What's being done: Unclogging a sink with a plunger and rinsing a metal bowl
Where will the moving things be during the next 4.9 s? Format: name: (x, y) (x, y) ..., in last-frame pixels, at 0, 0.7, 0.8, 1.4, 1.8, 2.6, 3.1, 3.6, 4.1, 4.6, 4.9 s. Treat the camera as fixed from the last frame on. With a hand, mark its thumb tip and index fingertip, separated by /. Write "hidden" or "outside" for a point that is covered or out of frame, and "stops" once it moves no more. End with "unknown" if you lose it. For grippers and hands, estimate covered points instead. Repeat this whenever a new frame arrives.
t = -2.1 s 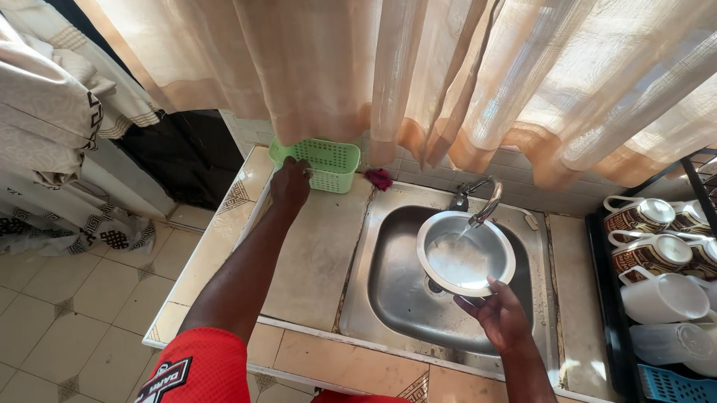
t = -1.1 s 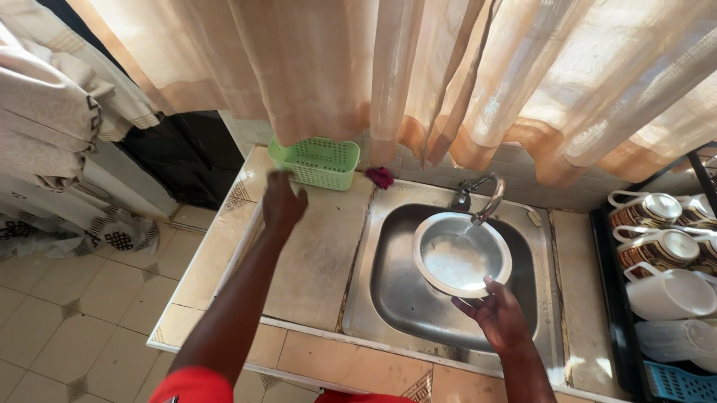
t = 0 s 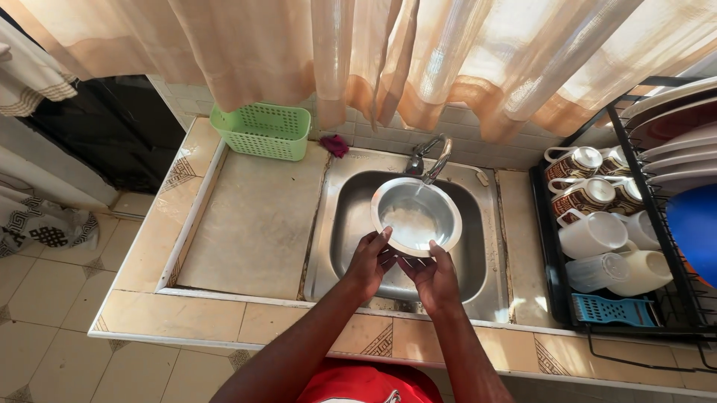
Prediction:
metal bowl: (416, 217) (404, 214) (405, 214) (409, 215) (412, 222) (423, 212) (424, 212) (421, 214) (304, 246) (236, 247) (258, 212)
left hand: (392, 225)/(384, 229) (386, 228)/(369, 230) (385, 228)/(368, 230) (392, 227)/(372, 230) (359, 257)/(353, 245) (295, 314)/(303, 306) (289, 313)/(298, 307) (285, 312)/(294, 309) (251, 320)/(261, 315) (208, 331)/(218, 322) (211, 322)/(222, 316)
right hand: (431, 240)/(430, 246) (452, 252)/(457, 253) (456, 250)/(458, 250) (414, 261)/(414, 249) (418, 261)/(419, 254) (426, 250)/(433, 241) (428, 251)/(434, 242) (427, 254)/(431, 244) (333, 280)/(334, 268) (274, 256)/(278, 256) (291, 230)/(291, 232)

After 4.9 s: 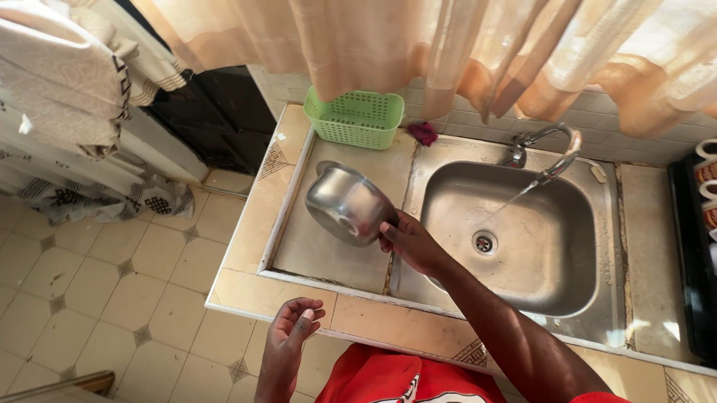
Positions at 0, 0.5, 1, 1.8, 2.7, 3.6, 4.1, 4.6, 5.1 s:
metal bowl: (350, 205) (452, 219) (514, 214) (537, 216) (528, 203) (534, 206) (531, 207) stops
left hand: (309, 310)/(317, 304) (325, 308)/(332, 301) (354, 311)/(362, 305) (515, 222)/(482, 212) (499, 212)/(475, 199) (505, 216)/(480, 201) (505, 217)/(481, 202) (503, 215)/(480, 202) (496, 211)/(478, 206)
right hand: (382, 225)/(381, 227) (472, 247)/(476, 248) (511, 254)/(522, 248) (531, 265)/(539, 258) (571, 230)/(558, 224) (562, 230)/(553, 224) (559, 233)/(552, 226) (558, 230)/(551, 226) (551, 231)/(549, 228)

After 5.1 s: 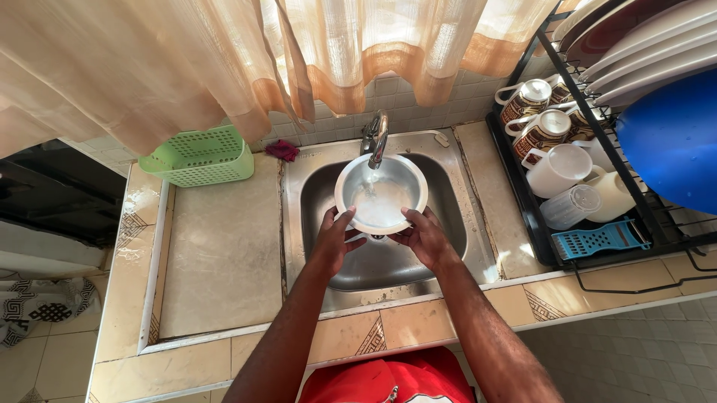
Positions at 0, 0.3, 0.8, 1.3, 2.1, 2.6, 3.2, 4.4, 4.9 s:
metal bowl: (381, 194) (381, 197) (392, 197) (392, 197) (392, 200) (385, 210) (387, 210) (380, 212) (377, 212)
left hand: (352, 207)/(345, 206) (334, 216)/(339, 217) (318, 250)/(323, 247) (293, 280)/(299, 276) (298, 278)/(306, 274) (354, 225)/(347, 223) (363, 230)/(351, 215) (358, 226)/(346, 211) (354, 227)/(349, 212)
right hand: (405, 208)/(407, 205) (403, 212)/(407, 208) (413, 213)/(416, 209) (413, 213)/(418, 209) (413, 219)/(414, 208) (410, 224)/(411, 217) (447, 250)/(499, 234) (459, 242)/(502, 229) (444, 174)/(487, 157)

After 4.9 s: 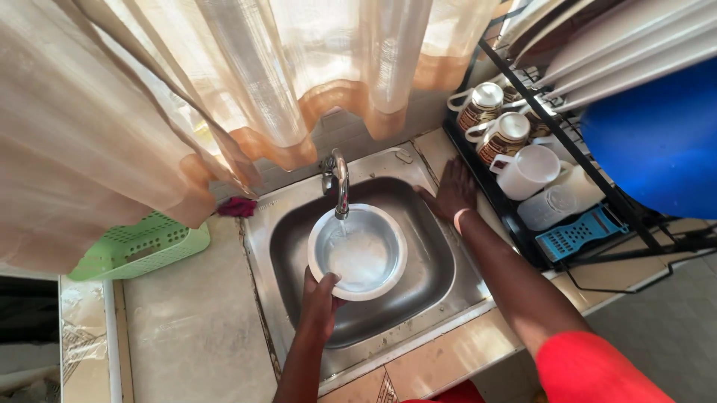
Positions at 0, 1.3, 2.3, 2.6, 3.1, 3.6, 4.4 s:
metal bowl: (357, 252) (348, 270) (347, 272) stops
black drip tray: (493, 196) (472, 197) (471, 198) (471, 202) (479, 194) (500, 192) (496, 199)
left hand: (336, 277)/(326, 257) (327, 297)/(316, 277) (327, 301)/(316, 279) (326, 303)/(316, 282) stops
right hand: (415, 187)/(453, 160) (403, 187)/(394, 178) (424, 213)/(417, 218) (432, 222)/(420, 219) (449, 206)/(443, 207) (467, 188)/(465, 193) (439, 293)/(431, 296)

